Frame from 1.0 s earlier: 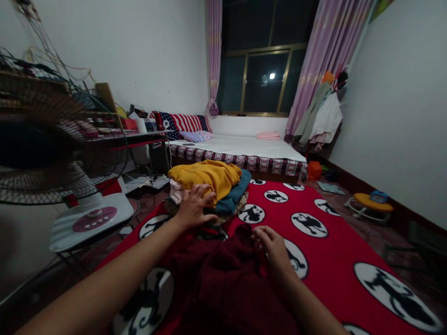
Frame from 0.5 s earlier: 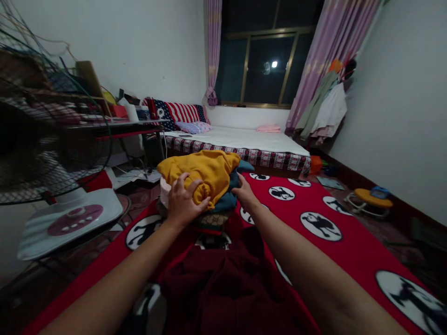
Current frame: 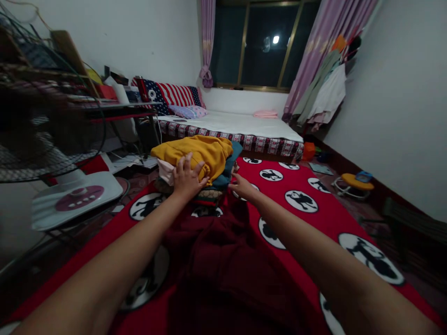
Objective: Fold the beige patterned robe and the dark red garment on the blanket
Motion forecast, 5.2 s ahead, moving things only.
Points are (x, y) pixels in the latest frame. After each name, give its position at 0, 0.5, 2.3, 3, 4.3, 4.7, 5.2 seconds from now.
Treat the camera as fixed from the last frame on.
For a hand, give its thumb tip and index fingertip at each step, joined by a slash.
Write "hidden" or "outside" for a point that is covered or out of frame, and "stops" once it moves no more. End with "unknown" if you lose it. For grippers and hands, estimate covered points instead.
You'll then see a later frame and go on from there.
dark red sweatshirt: (227, 265) (219, 273) hidden (328, 246) (285, 282) (294, 276) (248, 274)
left hand: (207, 178)/(205, 164) (189, 200)/(190, 190) (237, 238)/(242, 232) (238, 242)/(244, 237) (262, 271)/(271, 249) (271, 308)/(281, 297) outside

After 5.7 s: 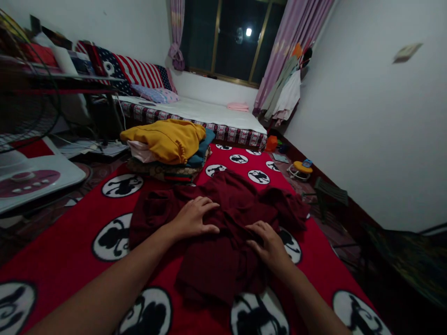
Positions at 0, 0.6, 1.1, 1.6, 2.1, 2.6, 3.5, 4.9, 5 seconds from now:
dark red sweatshirt: (227, 223) (231, 222) (231, 229) (229, 225) (232, 228) (230, 231) (240, 200) (235, 201) (235, 199)
left hand: (219, 229)/(220, 207) (146, 197)/(145, 198) (212, 204)/(216, 195) (219, 213)/(221, 201) (225, 217)/(227, 211) (210, 189)/(217, 180) unknown
right hand: (248, 240)/(243, 229) (331, 245)/(333, 241) (268, 196)/(261, 189) (276, 184)/(276, 186) (283, 197)/(283, 197) (266, 199)/(276, 192) (266, 179)/(270, 163) (304, 246)/(294, 240) (301, 245)/(289, 233)

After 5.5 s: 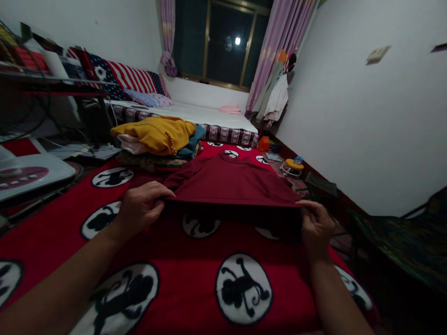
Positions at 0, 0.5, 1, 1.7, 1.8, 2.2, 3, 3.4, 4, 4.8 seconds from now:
dark red sweatshirt: (229, 182) (228, 196) (228, 196) (228, 196) (228, 196) (228, 196) (228, 196) (228, 196) (228, 196) (226, 203)
left hand: (163, 200)/(174, 199) (215, 197)/(221, 197) (212, 184)/(210, 177) (211, 186)/(212, 178) (211, 186)/(212, 178) (209, 187)/(213, 177) (214, 187)/(213, 178) stops
right hand: (302, 207)/(299, 204) (269, 178)/(260, 183) (253, 187)/(257, 182) (251, 188)/(254, 183) (251, 188)/(254, 183) (251, 188)/(253, 183) (251, 189)/(253, 183) (251, 188)/(253, 183) (250, 189)/(252, 184) (259, 167)/(258, 165)

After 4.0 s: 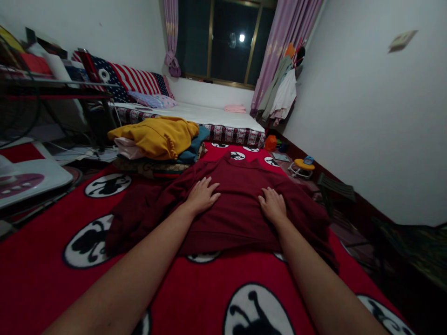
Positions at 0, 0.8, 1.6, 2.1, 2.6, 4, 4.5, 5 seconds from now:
dark red sweatshirt: (234, 206) (232, 212) (219, 208) (223, 209) (229, 209) (229, 209) (228, 207) hidden
left hand: (219, 195)/(218, 185) (220, 195)/(220, 184) (221, 186)/(225, 189) (215, 190)/(213, 178) (218, 191)/(214, 180) (201, 222)/(206, 217) (155, 203)/(148, 186) unknown
right hand: (260, 197)/(262, 191) (269, 171)/(268, 169) (212, 164)/(212, 163) (214, 167)/(210, 160) (228, 173)/(232, 166) (236, 199)/(236, 190) (236, 199)/(236, 192) (243, 193)/(238, 193)

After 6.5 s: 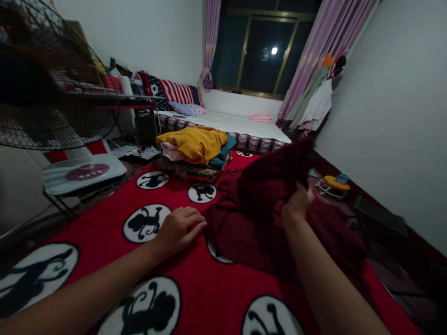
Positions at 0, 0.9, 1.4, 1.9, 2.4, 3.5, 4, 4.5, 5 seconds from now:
dark red sweatshirt: (272, 212) (273, 222) (269, 226) (269, 219) (262, 217) (270, 222) (267, 222) (273, 219) (274, 225)
left hand: (206, 224)/(206, 225) (228, 225)/(230, 216) (234, 232)/(239, 231) (261, 245)/(265, 247) (280, 270)/(272, 264) (261, 219)/(258, 202) (260, 220)/(253, 198) stops
right hand: (290, 183)/(288, 179) (304, 215)/(314, 227) (265, 193)/(266, 190) (252, 170)/(253, 166) (258, 164)/(258, 165) (244, 168)/(247, 168) (242, 166)/(242, 167) (252, 172)/(255, 173) (255, 176)/(254, 175)

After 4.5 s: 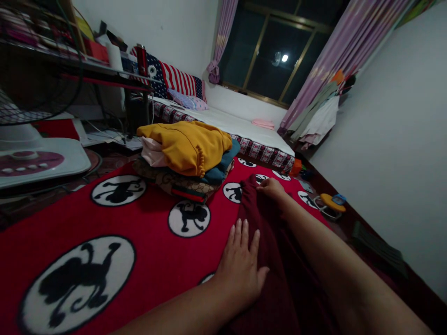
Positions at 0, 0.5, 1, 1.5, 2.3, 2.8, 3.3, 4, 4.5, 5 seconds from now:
dark red sweatshirt: (278, 256) (285, 276) (302, 280) (316, 285) (296, 280) (302, 285) (312, 293) (290, 283) (282, 288) (289, 290)
left hand: (271, 268)/(259, 231) (269, 265)/(257, 230) (260, 260)/(257, 236) (276, 247)/(275, 245) (265, 246)/(265, 229) (273, 258)/(273, 236) (268, 234)/(267, 221) (270, 247)/(272, 230) (274, 252)/(282, 241) (281, 266)/(297, 264)
right hand: (257, 188)/(260, 190) (264, 197)/(262, 195) (300, 317)/(271, 291) (298, 313)/(278, 293) (346, 259)/(358, 267) unknown

